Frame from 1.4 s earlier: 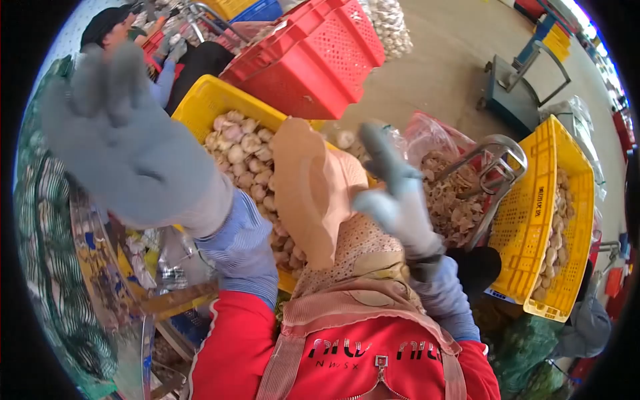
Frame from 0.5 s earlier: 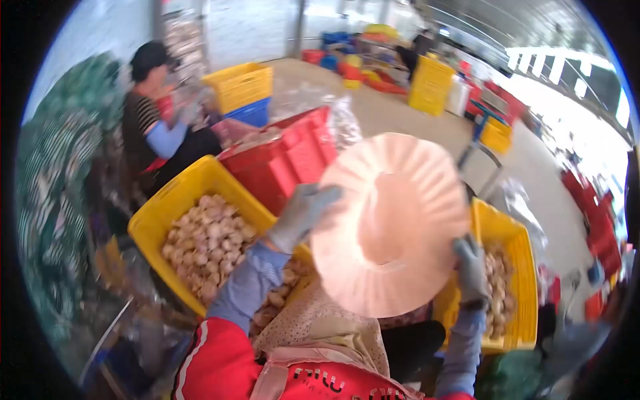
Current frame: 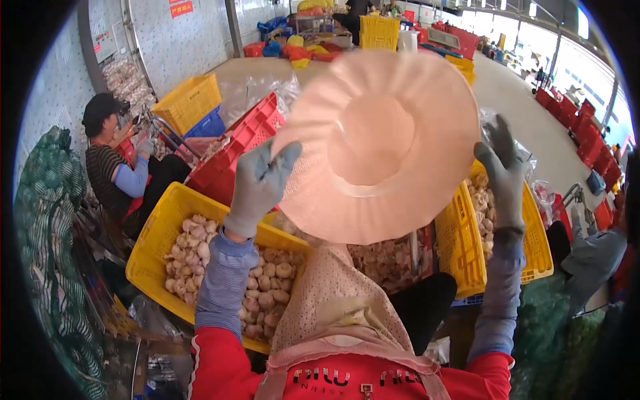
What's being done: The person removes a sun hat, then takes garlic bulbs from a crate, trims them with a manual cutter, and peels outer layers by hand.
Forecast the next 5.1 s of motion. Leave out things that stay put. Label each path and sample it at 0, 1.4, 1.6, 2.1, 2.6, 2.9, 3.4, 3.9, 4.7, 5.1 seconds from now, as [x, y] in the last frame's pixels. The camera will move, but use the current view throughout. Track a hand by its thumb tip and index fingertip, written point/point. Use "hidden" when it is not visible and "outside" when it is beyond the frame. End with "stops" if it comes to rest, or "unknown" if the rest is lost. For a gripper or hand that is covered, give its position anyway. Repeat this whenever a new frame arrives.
left hand: [298, 148]/[300, 139] [239, 235]/[155, 116] [251, 210]/[180, 110] [275, 199]/[227, 119] [345, 156]/[323, 119] [330, 156]/[326, 146] [284, 221]/[286, 218] [268, 243]/[265, 237] [299, 225]/[287, 211] [291, 212]/[289, 202]
right hand: [479, 143]/[496, 118] [581, 204]/[583, 195] [566, 203]/[568, 193] [578, 215]/[581, 204] [490, 225]/[482, 208] [369, 304]/[362, 280] [389, 260]/[384, 255] [289, 228]/[288, 224] [318, 205]/[318, 206] [332, 220]/[338, 219]

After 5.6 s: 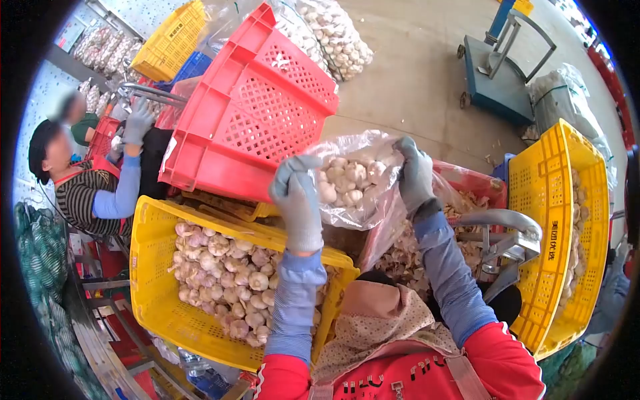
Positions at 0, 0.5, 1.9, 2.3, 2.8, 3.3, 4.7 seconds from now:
metal lever garlic cutter: [505, 248] [505, 248] [505, 248] [505, 248] [511, 252] [511, 246] [499, 235]
garlic bulb: hidden hidden [458, 309] [462, 296] [474, 285] [478, 283] [455, 330]
left hand: [300, 174]/[314, 166] [254, 234]/[239, 217] [452, 332]/[463, 296] [469, 313]/[464, 274] [477, 301]/[476, 262] [485, 298]/[477, 267] [451, 341]/[459, 314]
right hand: [404, 143]/[396, 152] [407, 190]/[412, 171] [458, 325]/[449, 304] [433, 340]/[430, 332] [489, 332]/[478, 327] [485, 332]/[479, 327] [463, 324]/[461, 319]

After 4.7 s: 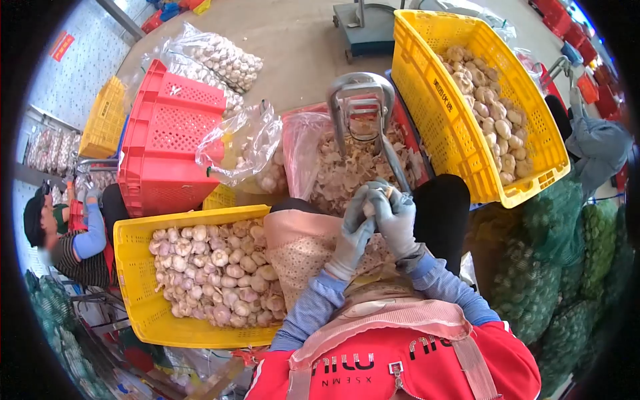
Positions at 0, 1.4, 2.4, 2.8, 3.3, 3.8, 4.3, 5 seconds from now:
garlic bulb: [372, 206] [380, 195] [391, 203] [370, 202] [383, 208] [392, 204] [369, 204] [245, 132]
left hand: [375, 218]/[366, 190] [381, 206]/[373, 179] [345, 184]/[347, 178] [372, 210]/[369, 189] [357, 213]/[365, 192] [356, 215]/[361, 207] [362, 207]/[370, 189] [258, 144]/[235, 124]
right hand: [373, 195]/[369, 192] [388, 204]/[385, 186] [381, 210]/[394, 180] [393, 193]/[385, 183] [397, 196]/[382, 197] [406, 195]/[388, 201] [385, 196]/[380, 192] [361, 216]/[362, 213]

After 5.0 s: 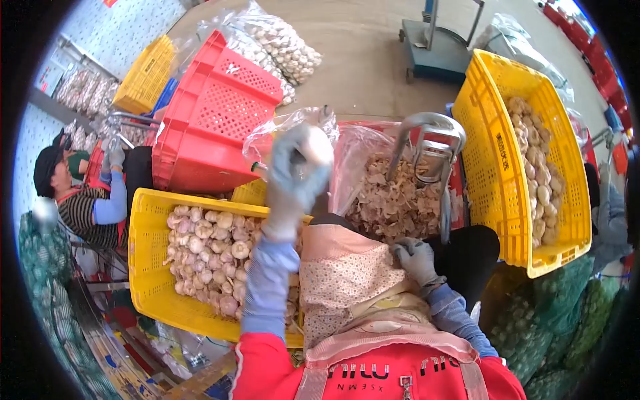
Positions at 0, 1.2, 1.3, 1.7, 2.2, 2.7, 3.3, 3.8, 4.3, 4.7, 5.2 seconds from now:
garlic bulb: hidden [275, 237] [279, 236] [398, 208] [418, 195] [415, 197] [411, 241] [404, 252] [373, 238] [284, 122] hidden
left hand: [326, 162]/[306, 135] [285, 246]/[267, 225] [289, 248]/[268, 219] [403, 223]/[397, 193] [421, 203]/[419, 186] [409, 194]/[419, 187] [414, 250]/[411, 226] [411, 265]/[408, 241] [382, 252]/[377, 223] [299, 133]/[283, 108] [267, 240]/[264, 234]
right hand: [396, 248]/[397, 245] [414, 310]/[415, 306] [428, 293]/[427, 278] [441, 231]/[438, 226] [451, 236]/[443, 232] [435, 219]/[450, 200] [427, 223]/[423, 224] [415, 257]/[421, 244] [498, 233]/[490, 231] [388, 256]/[389, 236] [392, 264]/[395, 247]

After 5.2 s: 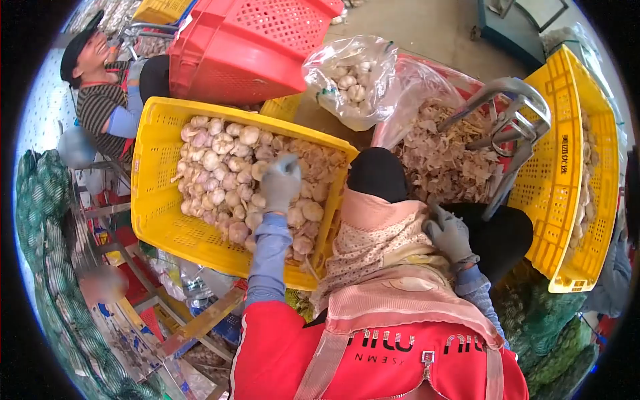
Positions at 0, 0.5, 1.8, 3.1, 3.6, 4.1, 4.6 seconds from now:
garlic bulb: hidden hidden [473, 178] [488, 161] [490, 226] [476, 234] [466, 227]
left hand: [297, 165]/[293, 158] [294, 184]/[280, 169] [474, 193]/[471, 155] [491, 173]/[486, 148] [488, 218]/[475, 223] [480, 246]/[482, 214] [469, 250]/[482, 214]
right hand: [429, 224]/[434, 205] [444, 268]/[443, 264] [530, 192]/[540, 176] [492, 189]/[502, 170] [497, 237]/[490, 218] [496, 224]/[474, 229] [477, 218]/[467, 217]

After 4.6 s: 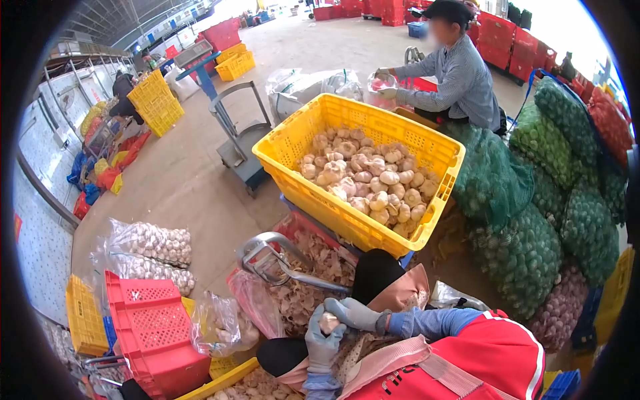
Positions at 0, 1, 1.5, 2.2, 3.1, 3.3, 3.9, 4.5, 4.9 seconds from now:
garlic bulb: [329, 322] [291, 312] hidden hidden hidden hidden hidden hidden hidden
garlic bulb: hidden hidden hidden [258, 356] [288, 289] [290, 289] [317, 306] [319, 311] [321, 313]
left hand: [346, 326]/[323, 308] [230, 340]/[199, 334] [217, 379]/[213, 376] [264, 368]/[248, 344] [281, 295]/[287, 283] [279, 293]/[290, 284] [302, 308]/[315, 314] [302, 313]/[309, 307] [307, 309]/[315, 307]
right hand: [329, 310]/[328, 315] [288, 295]/[286, 311] [210, 320]/[206, 317] [308, 291]/[303, 272] [313, 292]/[315, 302] [311, 288]/[319, 286] [316, 300]/[312, 306] [316, 289]/[318, 312] [316, 299]/[321, 313]

